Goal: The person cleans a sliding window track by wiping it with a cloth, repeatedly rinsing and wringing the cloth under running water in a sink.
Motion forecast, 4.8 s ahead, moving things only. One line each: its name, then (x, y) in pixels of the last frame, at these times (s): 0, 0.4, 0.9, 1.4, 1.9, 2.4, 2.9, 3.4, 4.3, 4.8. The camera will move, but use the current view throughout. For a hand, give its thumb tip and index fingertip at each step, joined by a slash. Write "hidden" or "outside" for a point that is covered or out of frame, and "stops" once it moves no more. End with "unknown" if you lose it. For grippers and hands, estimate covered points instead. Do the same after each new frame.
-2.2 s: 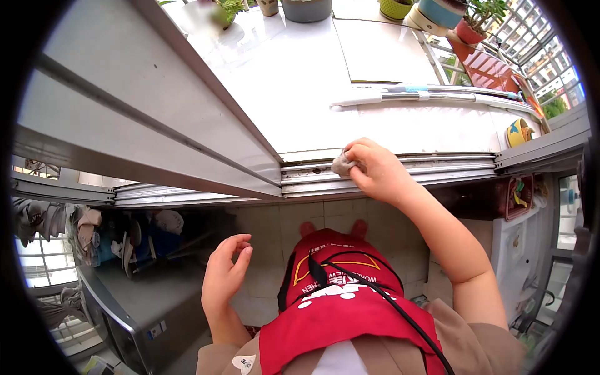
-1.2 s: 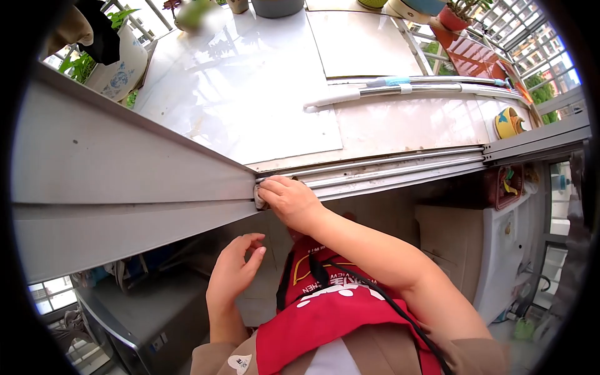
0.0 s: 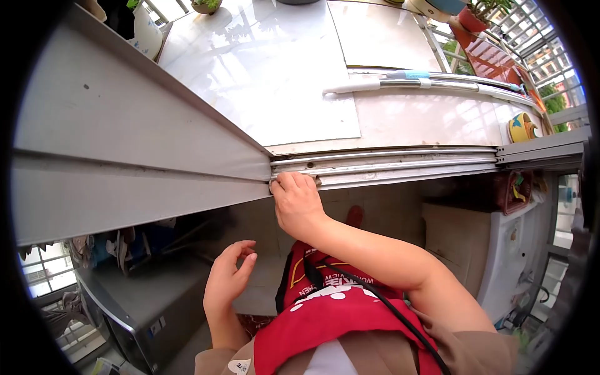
small grey cleaning cloth: (275, 183) (343, 184) (282, 190) (278, 190) (326, 193) (484, 171) (491, 155) (362, 162) (428, 159) (468, 158)
left hand: (254, 256)/(252, 245) (253, 252)/(250, 240) (260, 239)/(259, 228) (284, 205)/(282, 199) (299, 204)/(293, 193) (381, 176)/(379, 169) (364, 157)/(363, 154) (296, 197)/(294, 194) (327, 194)/(326, 190) (335, 183)/(334, 179)
right hand: (282, 201)/(277, 188) (343, 194)/(340, 187) (293, 199)/(289, 190) (286, 198)/(284, 194) (340, 198)/(337, 191) (481, 177)/(482, 173) (474, 164)/(477, 154) (364, 168)/(355, 157) (436, 170)/(437, 166) (459, 162)/(465, 159)

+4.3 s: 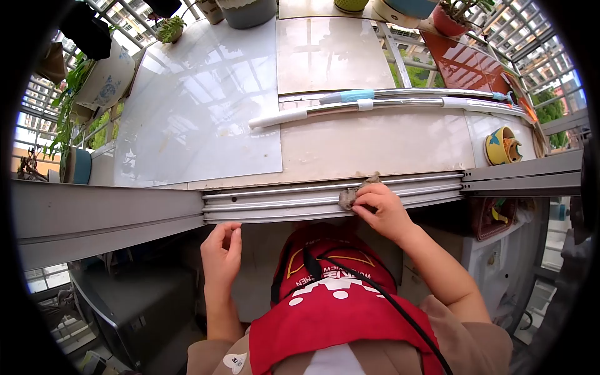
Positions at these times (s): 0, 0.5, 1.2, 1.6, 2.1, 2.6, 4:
small grey cleaning cloth: (354, 194) (414, 188) (333, 168) (392, 169) (396, 182) (408, 186) (409, 183)
left hand: (235, 232)/(236, 228) (246, 221)/(246, 217) (270, 196)/(271, 193) (302, 198)/(292, 199) (301, 195)/(296, 199) (415, 93)/(413, 88) (298, 203)/(302, 199)
right hand: (363, 206)/(365, 202) (402, 193)/(411, 190) (350, 154)/(350, 151) (407, 161)/(399, 157) (408, 172)/(400, 170) (422, 175)/(413, 173) (426, 175)/(416, 169)

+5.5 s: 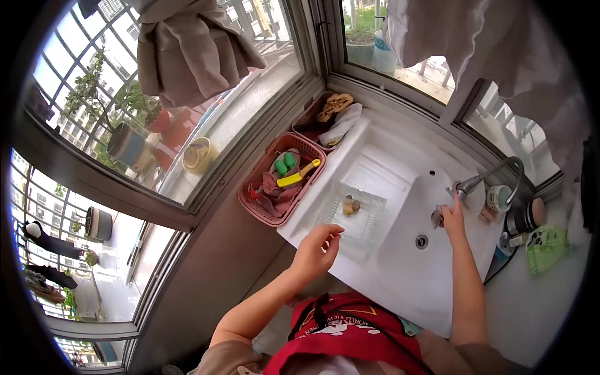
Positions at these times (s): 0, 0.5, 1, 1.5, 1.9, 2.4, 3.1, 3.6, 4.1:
small grey cleaning cloth: (438, 218) (431, 254) (441, 251) (421, 246) (422, 251) (433, 249) (428, 253) (415, 241) (170, 242)
left hand: (336, 239)/(338, 231) (425, 254)/(422, 252) (447, 249)/(450, 251) (418, 233)/(406, 232) (423, 241)/(420, 244) (430, 247)/(431, 240) (462, 174)/(450, 159) (230, 313)/(228, 304) outside/(206, 372)
right hand: (443, 207)/(446, 199) (443, 247)/(435, 250) (450, 242)/(452, 241) (429, 251)/(428, 252) (430, 251)/(429, 250) (436, 245)/(431, 237) (436, 249)/(430, 243) (419, 228)/(412, 227) (172, 245)/(170, 238)

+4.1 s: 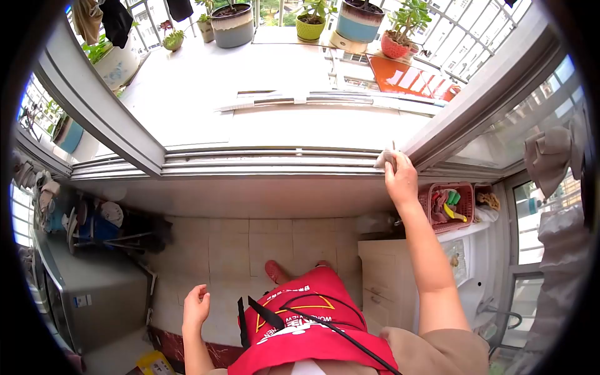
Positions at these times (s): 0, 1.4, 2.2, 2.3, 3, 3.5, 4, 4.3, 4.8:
small grey cleaning cloth: (385, 159) (159, 150) (342, 148) (347, 150) (215, 136) (287, 153) (324, 157) (321, 156) (232, 138)
left hand: (207, 294)/(204, 286) (170, 236)/(167, 230) (177, 220)/(177, 214) (175, 224)/(175, 218) (169, 224)/(169, 219) (174, 226)/(173, 220) (177, 227)/(176, 221) unknown
right hand: (386, 165)/(389, 158) (171, 161)/(165, 153) (341, 154)/(344, 157) (334, 161)/(340, 168) (224, 150)/(219, 141) (303, 159)/(295, 152) (318, 167)/(321, 167) (317, 157)/(325, 156) (233, 148)/(238, 147)

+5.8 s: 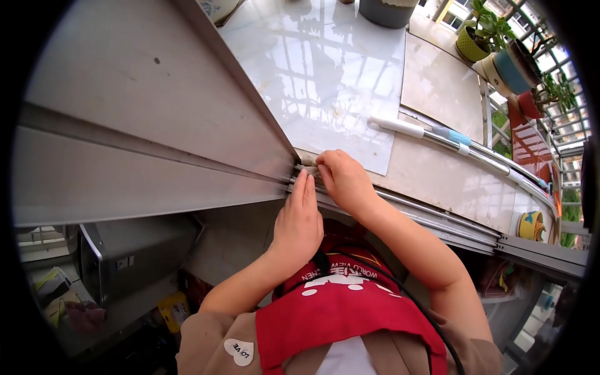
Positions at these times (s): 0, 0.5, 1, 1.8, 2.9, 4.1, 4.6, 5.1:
small grey cleaning cloth: (310, 169) (310, 167) (324, 179) (308, 165) (309, 166) (357, 185) (323, 168) (388, 193)
left hand: (313, 209)/(310, 177) (317, 199)/(316, 175) (313, 196)/(312, 175) (313, 206)/(315, 195) (314, 193)/(312, 175) (346, 194)/(341, 192) (306, 193)/(299, 175) (383, 210)/(375, 206)
right hand: (322, 168)/(319, 162) (329, 173)/(325, 165) (338, 180)/(333, 173) (319, 173)/(319, 162) (323, 178)/(316, 172) (379, 198)/(375, 193) (328, 183)/(328, 181) (406, 212)/(405, 203)

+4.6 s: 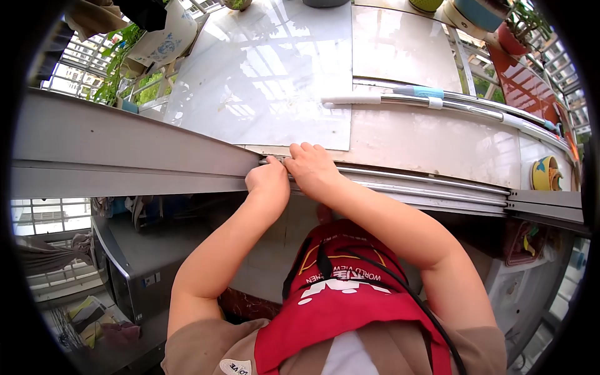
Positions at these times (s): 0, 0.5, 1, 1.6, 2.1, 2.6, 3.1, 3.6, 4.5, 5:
small grey cleaning cloth: (280, 159) (347, 167) (417, 171) (294, 162) (307, 167) (301, 164) (295, 163) (407, 173) (385, 180) (264, 168)
left hand: (271, 186)/(263, 171) (345, 186)/(338, 184) (405, 195)/(398, 187) (279, 214)/(282, 197) (232, 239)/(235, 229) (231, 241)/(235, 233) (238, 240)/(242, 232) (260, 227)/(266, 219) (283, 220)/(292, 211) (253, 243)/(260, 235)
right hand: (287, 172)/(286, 171) (374, 183)/(369, 174) (432, 186)/(422, 175) (297, 179)/(295, 171) (311, 178)/(310, 174) (299, 177)/(300, 174) (296, 178)/(297, 173) (425, 187)/(422, 179) (380, 192)/(379, 181) (281, 189)/(278, 180)

